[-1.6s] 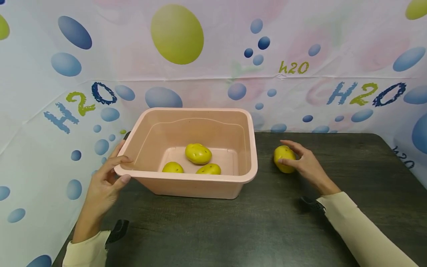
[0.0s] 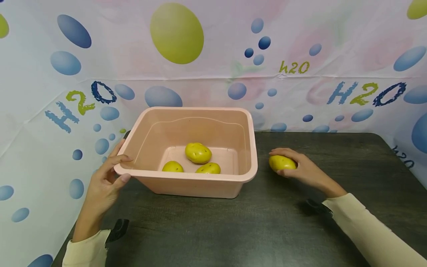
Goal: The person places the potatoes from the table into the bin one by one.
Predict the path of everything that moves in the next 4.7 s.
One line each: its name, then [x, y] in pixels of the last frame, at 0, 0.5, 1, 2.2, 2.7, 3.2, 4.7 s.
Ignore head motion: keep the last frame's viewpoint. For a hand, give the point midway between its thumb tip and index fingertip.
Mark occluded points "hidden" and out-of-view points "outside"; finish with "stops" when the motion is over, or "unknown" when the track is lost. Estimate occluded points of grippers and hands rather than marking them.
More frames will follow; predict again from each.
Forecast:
yellow potato: [282, 164] [286, 167] [291, 171] [240, 137] [207, 128] [181, 131] [189, 165]
right hand: [274, 161] [276, 164] [281, 168] [228, 133] [194, 122] [166, 127] [171, 132]

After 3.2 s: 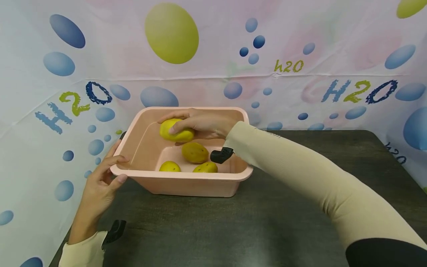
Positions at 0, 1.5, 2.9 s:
yellow potato: [177, 131] [186, 165] [186, 165]
right hand: [162, 127] [167, 132] [275, 134]

